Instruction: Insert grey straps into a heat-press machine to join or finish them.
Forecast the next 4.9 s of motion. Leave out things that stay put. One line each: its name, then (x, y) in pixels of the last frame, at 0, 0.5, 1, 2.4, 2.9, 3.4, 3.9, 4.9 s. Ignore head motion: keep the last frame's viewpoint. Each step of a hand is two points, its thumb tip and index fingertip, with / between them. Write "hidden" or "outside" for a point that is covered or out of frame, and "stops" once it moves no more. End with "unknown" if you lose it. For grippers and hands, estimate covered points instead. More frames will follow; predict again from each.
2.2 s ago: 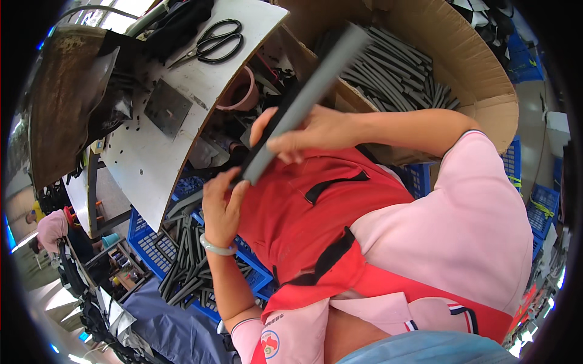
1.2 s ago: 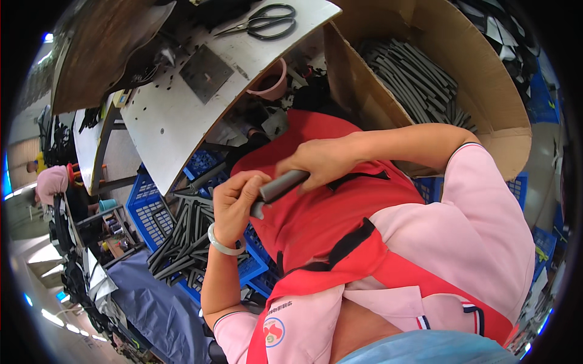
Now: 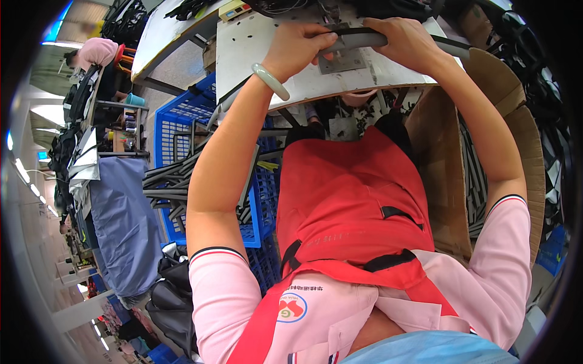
bunch of grey straps: (383, 38) (367, 22) (388, 110) (386, 18) (391, 101) (403, 36) (395, 24) (391, 75)
long grey and black strap: hidden hidden (393, 85) (304, 33) (317, 124) (336, 51) (332, 37) (321, 111)
left hand: (336, 37)/(333, 36) (321, 22)/(323, 28) (391, 77)/(382, 68) (305, 22)/(309, 33) (361, 64)/(357, 70) (337, 50)/(333, 47) (330, 33)/(327, 33) (333, 92)/(328, 98)
right hand: (378, 44)/(366, 21) (369, 31)/(366, 13) (309, 125)/(300, 115) (387, 30)/(395, 13) (341, 117)/(338, 106) (399, 58)/(403, 24) (391, 46)/(396, 11) (387, 94)/(379, 65)

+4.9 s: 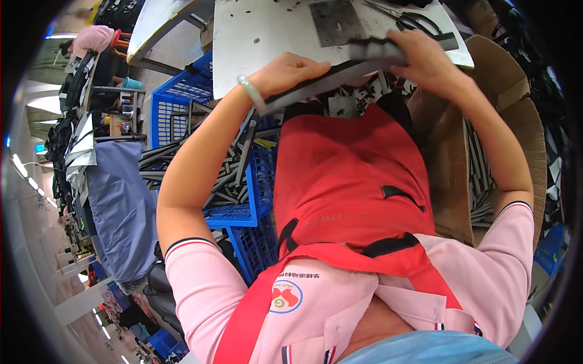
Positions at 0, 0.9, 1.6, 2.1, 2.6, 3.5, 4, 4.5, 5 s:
bunch of grey straps: (392, 50) (412, 1) outside (382, 98) (426, 44) (423, 7) (425, 6) (390, 93) (429, 33)
long grey and black strap: (319, 84) (332, 9) (326, 5) (343, 64) (332, 59) (312, 13) (306, 7) (369, 50) (335, 42)
left hand: (331, 64)/(327, 72) (326, 7)/(324, 7) outside/(321, 5) (357, 35)/(351, 37) (314, 65)/(312, 70) (294, 12)/(296, 13) (287, 8)/(292, 7) (363, 48)/(358, 47) (327, 46)/(323, 51)
right hand: (388, 69)/(379, 40) (408, 21)/outside (405, 14)/outside (347, 102)/(338, 93) (424, 59)/(419, 32) (414, 24)/(416, 11) (413, 16)/(413, 1) (345, 97)/(341, 90) (421, 51)/(420, 36)

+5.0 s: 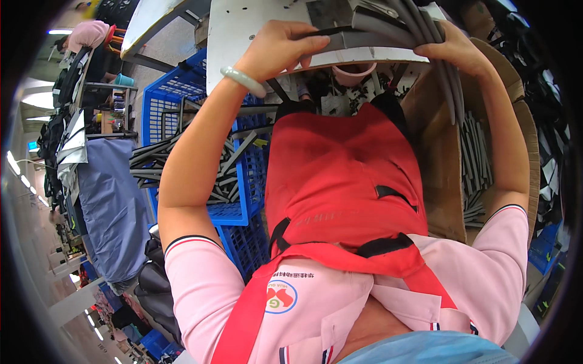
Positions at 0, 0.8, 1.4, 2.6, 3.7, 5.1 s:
bunch of grey straps: (426, 35) (426, 9) (436, 17) (442, 32) (448, 24) (484, 120)
long grey and black strap: (332, 40) (328, 7) (264, 43) (332, 27) (331, 6) (264, 48)
left hand: (325, 44)/(320, 48) (314, 3)/(315, 7) outside/(303, 1) (330, 20)/(323, 23) outside/(319, 10) (269, 38)/(265, 42)
right hand: (418, 51)/(417, 37) (415, 23)/(414, 13) (424, 22)/(422, 4) (435, 46)/(431, 31) (432, 28)/(425, 12) (482, 135)/(486, 132)

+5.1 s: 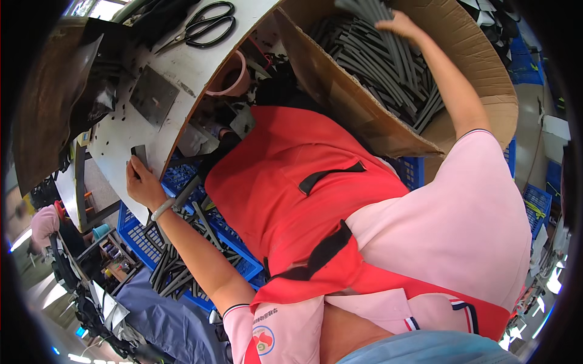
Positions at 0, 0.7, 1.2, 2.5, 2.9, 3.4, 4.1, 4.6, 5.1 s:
bunch of grey straps: (372, 11) (375, 51) hidden (381, 61) (381, 61) hidden hidden hidden hidden
long grey and black strap: (140, 158) (141, 156) (156, 183) (244, 163) (240, 155) (195, 156) (149, 80) (139, 75) (194, 118)
left hand: (134, 151)/(138, 151) (134, 156)/(137, 156) (136, 150)/(143, 149) (232, 161)/(229, 153) (222, 200)/(224, 198) (174, 183)/(187, 182) (131, 106)/(140, 101) (126, 98)/(132, 93) (173, 95)/(173, 93)
right hand: (382, 27)/(385, 18) (379, 58)/(376, 48) (307, 63)/(297, 56) (243, 194)/(232, 185) (248, 162)/(251, 162) (218, 141)/(196, 129) (167, 62)/(148, 51) (153, 60)/(144, 49) (208, 177)/(201, 174)

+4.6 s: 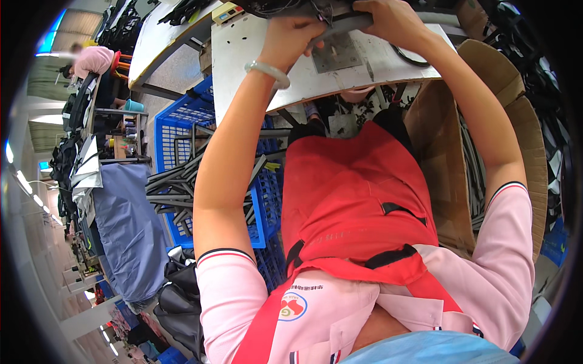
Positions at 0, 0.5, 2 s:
long grey and black strap: (344, 25) (362, 94) (328, 29)
small bunch of grey straps: hidden (380, 102) (379, 17)
left hand: (325, 27)/(326, 29) (371, 67)/(361, 64) (321, 27)/(320, 25)
right hand: (363, 27)/(360, 12) (323, 142)/(318, 135) (376, 37)/(380, 7)

